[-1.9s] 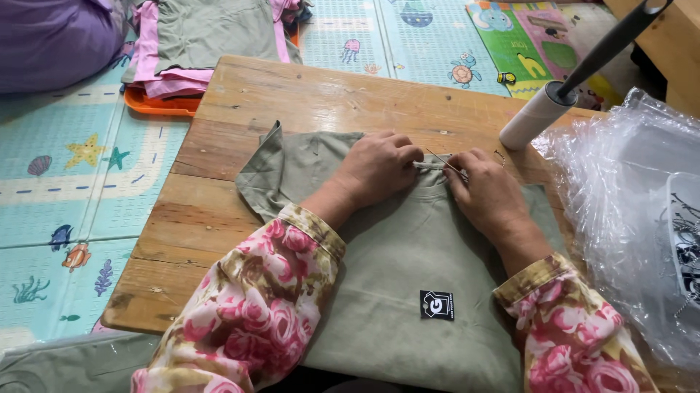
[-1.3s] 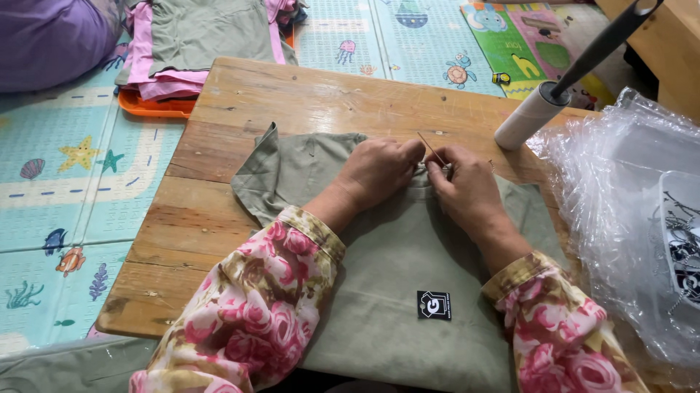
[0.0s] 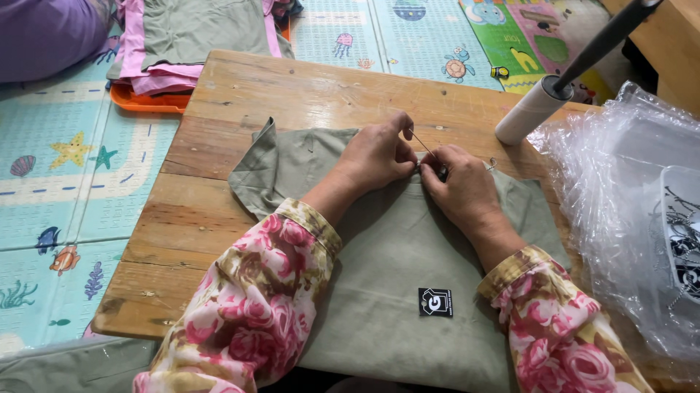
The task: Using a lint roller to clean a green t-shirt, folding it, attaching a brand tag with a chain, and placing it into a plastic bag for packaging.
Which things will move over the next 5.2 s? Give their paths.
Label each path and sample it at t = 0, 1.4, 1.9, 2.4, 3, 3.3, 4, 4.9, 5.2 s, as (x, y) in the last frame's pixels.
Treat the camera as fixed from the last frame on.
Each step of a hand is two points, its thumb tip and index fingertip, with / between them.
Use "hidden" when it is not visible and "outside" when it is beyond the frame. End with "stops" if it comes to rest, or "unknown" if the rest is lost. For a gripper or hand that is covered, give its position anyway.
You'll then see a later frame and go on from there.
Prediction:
green t-shirt: (394, 258) (459, 286) (459, 286) (459, 286) (459, 286) (459, 286) (409, 261) (409, 255) (410, 254)
thin wooden stick: (424, 145) outside (666, 178) outside outside (533, 139) (420, 168) (421, 131) (421, 129)
black tag chain: (492, 165) outside hidden hidden hidden hidden hidden hidden hidden
black tag chain: hidden hidden hidden outside outside (474, 200) (426, 161) hidden hidden
left hand: (413, 167)/(411, 137) (636, 192)/(621, 192) (697, 259)/(679, 212) (683, 261)/(663, 228) (619, 202)/(612, 188) (430, 164)/(429, 154) (405, 167)/(411, 160) (408, 167)/(409, 157) (407, 158)/(409, 152)
right hand: (422, 167)/(425, 163) outside (676, 203)/(663, 198) outside outside (511, 181)/(509, 174) (425, 192)/(426, 186) (427, 156)/(429, 150) (426, 155)/(430, 150)

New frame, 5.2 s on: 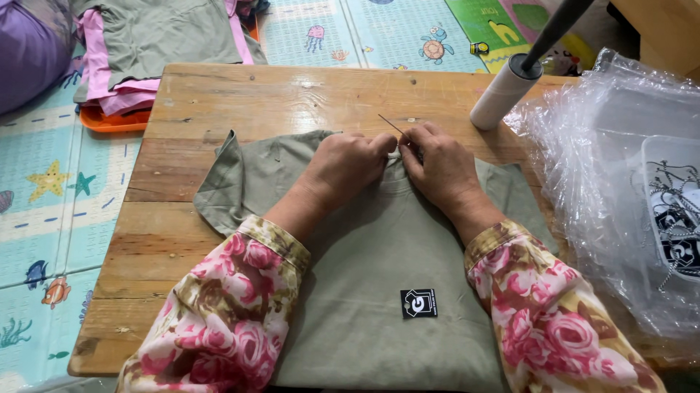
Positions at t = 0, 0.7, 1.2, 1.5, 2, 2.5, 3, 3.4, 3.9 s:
thin wooden stick: (392, 124) (402, 132) (395, 125) (392, 123) (400, 128) (397, 130) (396, 132) (397, 131) (420, 122)
black tag chain: hidden hidden hidden hidden (396, 159) (393, 162) (392, 163) (404, 161) (420, 159)
left hand: (380, 156)/(381, 150) (385, 158)/(389, 132) (379, 151)/(387, 137) (382, 154)/(388, 139) (387, 163)/(383, 133) stops
right hand: (399, 151)/(403, 145) (402, 151)/(404, 145) (404, 151)/(405, 144) (406, 150)/(406, 144) (404, 159)/(403, 151) (399, 160)/(401, 156) (398, 161)/(402, 158) (398, 161)/(400, 158) (444, 141)/(419, 118)

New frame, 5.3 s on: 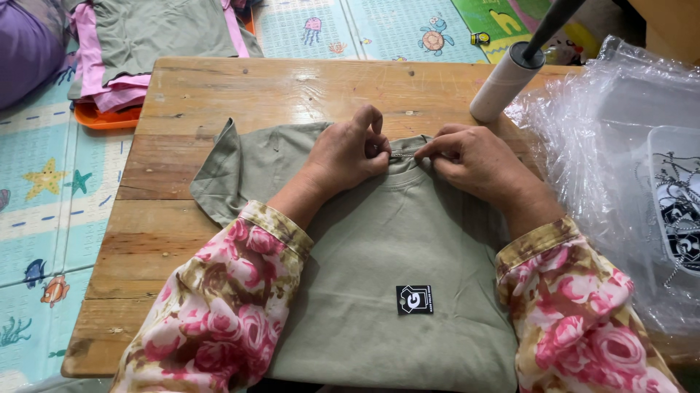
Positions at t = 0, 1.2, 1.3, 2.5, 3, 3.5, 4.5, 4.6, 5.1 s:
thin wooden stick: (407, 155) (459, 91) (466, 91) (395, 128) (400, 127) (397, 122) (404, 127) (410, 132) (406, 127)
black tag chain: (400, 158) (441, 100) (448, 103) (392, 151) hidden hidden hidden hidden hidden
left hand: (387, 158)/(377, 131) (421, 158)/(422, 130) (412, 155)/(419, 140) (379, 161)/(380, 141) (386, 149)/(392, 144) (385, 148)/(399, 140) (380, 147)/(387, 140) (383, 149)/(389, 133) (387, 146)/(387, 131)
right hand: (429, 160)/(417, 156) (453, 104)/(448, 109) (456, 101)/(454, 107) (404, 149)/(398, 145) (409, 148)/(406, 143) stops

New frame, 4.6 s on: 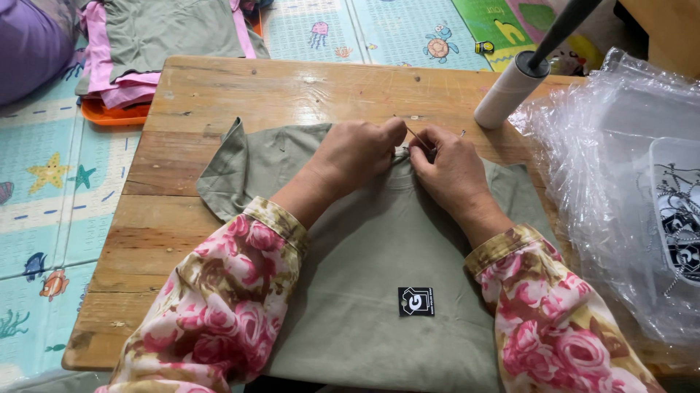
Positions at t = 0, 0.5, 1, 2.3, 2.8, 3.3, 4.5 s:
green t-shirt: (385, 259) (388, 257) (388, 257) (369, 259) (369, 259) (371, 274) outside
black brand tag: (416, 301) (416, 301) (416, 301) (416, 300) (417, 299) (464, 281) hidden
thin wooden stick: (416, 135) (412, 130) (416, 129) (402, 283) hidden hidden outside
black tag chain: hidden hidden hidden (430, 256) (444, 275) hidden hidden
left hand: (388, 151)/(395, 136) (392, 149)/(392, 134) (393, 142)/(394, 143) (354, 267)/(348, 213) (342, 389)/(365, 310) (319, 375)/(346, 348) outside
right hand: (413, 150)/(412, 146) (414, 149)/(412, 145) (416, 147)/(415, 144) (416, 316)/(413, 287) (430, 316)/(430, 310) (474, 303)/(479, 298) outside

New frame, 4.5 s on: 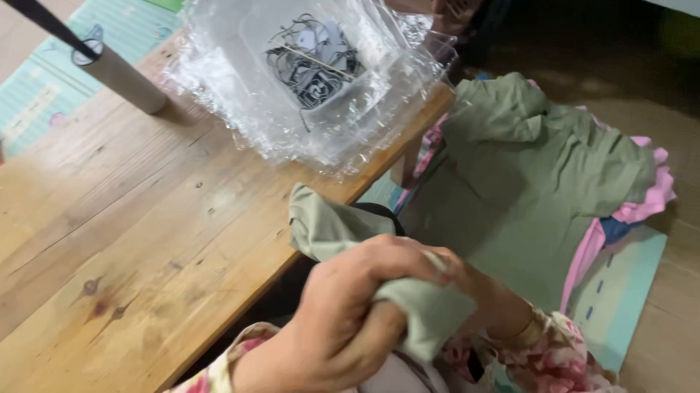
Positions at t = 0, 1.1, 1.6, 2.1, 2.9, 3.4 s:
green t-shirt: (377, 262) (665, 268) (665, 268) hidden hidden hidden
green t-shirt: (520, 191) (513, 195) (528, 184) (471, 258) outside outside
left hand: (389, 280)/(440, 271) (421, 213)/(416, 209) (443, 245)/(443, 240) (341, 313)/(338, 226) outside outside
right hand: (412, 296)/(390, 218) (553, 240)/(563, 238) (626, 229)/(637, 192) unknown

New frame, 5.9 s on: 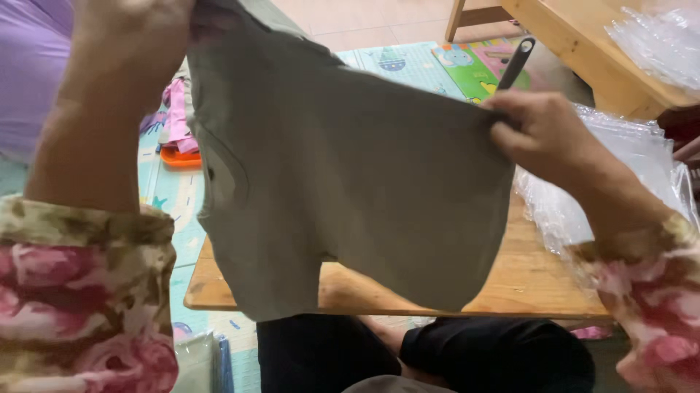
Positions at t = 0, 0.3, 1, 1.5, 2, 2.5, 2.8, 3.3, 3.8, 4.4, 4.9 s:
green t-shirt: (339, 169) (345, 59) (353, 197) (360, 201) stops
lint roller with gray handle: (505, 85) (505, 85) (505, 85) (505, 85) (505, 85) (505, 85) (505, 85) (505, 85) (505, 85) (505, 85) (473, 111)
right hand: (505, 129)/(480, 119) (584, 58)/(530, 39) (452, 265)/(451, 232) (453, 264)/(452, 233) (450, 265)/(450, 233) (437, 227)/(443, 212) (394, 202)/(402, 170) (397, 204)/(405, 174) (410, 227)/(418, 189) (476, 137)/(494, 111) (501, 91)/(473, 106)

